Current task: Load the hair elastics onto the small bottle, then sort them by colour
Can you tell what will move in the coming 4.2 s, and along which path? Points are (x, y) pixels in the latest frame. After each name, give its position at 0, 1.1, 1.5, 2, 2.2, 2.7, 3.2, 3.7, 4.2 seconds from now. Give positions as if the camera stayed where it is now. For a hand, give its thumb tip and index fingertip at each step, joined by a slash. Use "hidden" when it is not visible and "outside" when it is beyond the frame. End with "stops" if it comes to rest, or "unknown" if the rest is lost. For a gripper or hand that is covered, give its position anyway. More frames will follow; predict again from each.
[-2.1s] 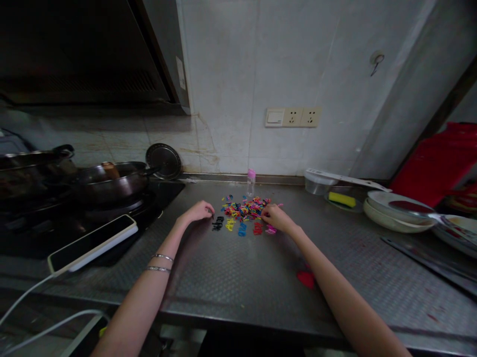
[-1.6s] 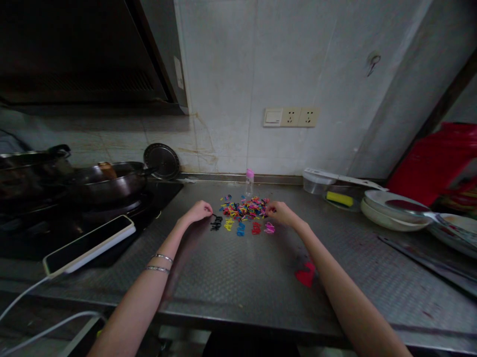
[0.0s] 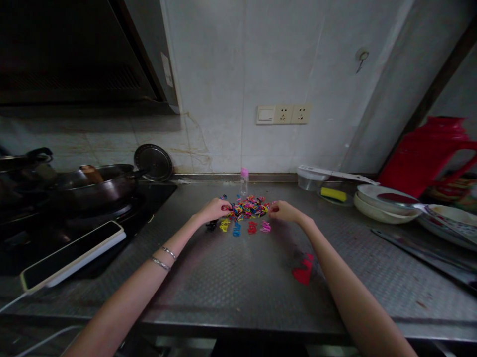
red hair elastic: hidden (227, 206) (243, 211) (248, 220) (251, 220) hidden hidden hidden hidden
left hand: (230, 212)/(233, 211) (226, 206)/(226, 206) (244, 212)/(244, 212) (248, 220)/(249, 221) (250, 220)/(252, 221) (243, 209)/(243, 211) (223, 213)/(224, 214) (223, 218)/(225, 220) (221, 209)/(222, 210)
right hand: (272, 214)/(271, 218) (270, 213)/(268, 217) (270, 211)/(267, 215) (265, 214)/(260, 214) (261, 215)/(257, 215) (257, 217)/(255, 219) (257, 217)/(257, 218) (241, 212)/(242, 214) (230, 217)/(229, 219)

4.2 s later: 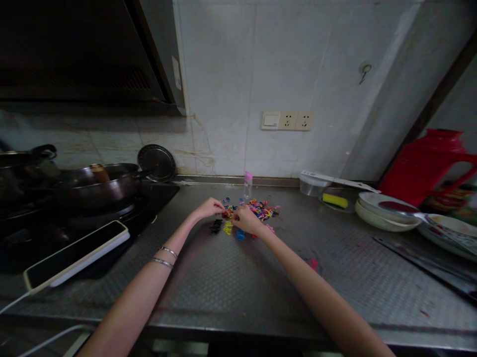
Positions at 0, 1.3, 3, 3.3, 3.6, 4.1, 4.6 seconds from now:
yellow hair elastic: hidden hidden (248, 216) (245, 214) (233, 221) (230, 225) hidden
blue hair elastic: hidden hidden hidden hidden hidden (233, 213) (242, 222)
left hand: (225, 211)/(226, 213) (227, 210)/(226, 210) (225, 214)/(227, 216) (226, 213)/(226, 215) (226, 214)/(227, 216) (233, 216)/(235, 218) (243, 223)/(242, 224)
right hand: (234, 220)/(233, 222) (259, 215)/(258, 216) (248, 217)/(247, 218) (245, 214)/(244, 217) (234, 220)/(233, 222) (256, 214)/(253, 215) (270, 212)/(267, 214)

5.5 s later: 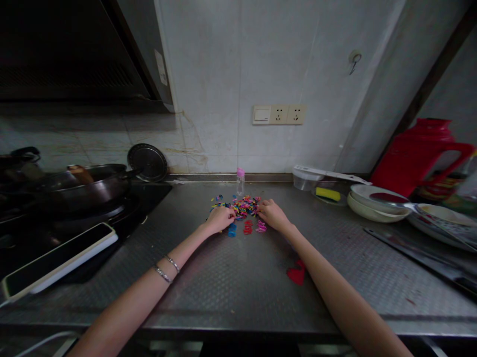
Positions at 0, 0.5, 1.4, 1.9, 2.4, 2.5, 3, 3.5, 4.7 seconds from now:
left hand: (235, 218)/(236, 219) (233, 216)/(235, 216) (239, 215)/(242, 217) (238, 223)/(239, 222) (248, 214)/(249, 216) (252, 215)/(254, 216) (253, 214)/(255, 218) (228, 206)/(229, 209) (217, 206)/(219, 208)
right hand: (259, 212)/(258, 214) (259, 211)/(258, 211) (267, 215)/(263, 218) (268, 212)/(265, 216) (272, 210)/(267, 210) (272, 210)/(265, 209) (265, 212)/(262, 211) (266, 209)/(264, 209) (246, 211)/(244, 212)

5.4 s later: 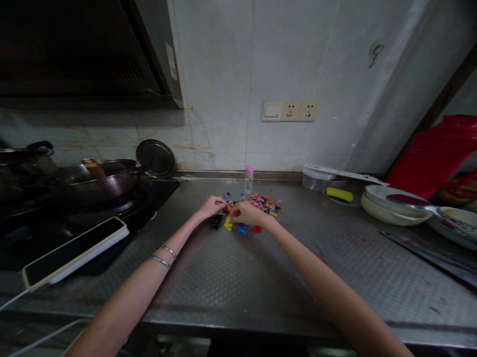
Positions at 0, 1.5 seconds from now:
left hand: (227, 205)/(228, 208) (238, 207)/(239, 208)
right hand: (235, 219)/(232, 221) (270, 212)/(267, 214)

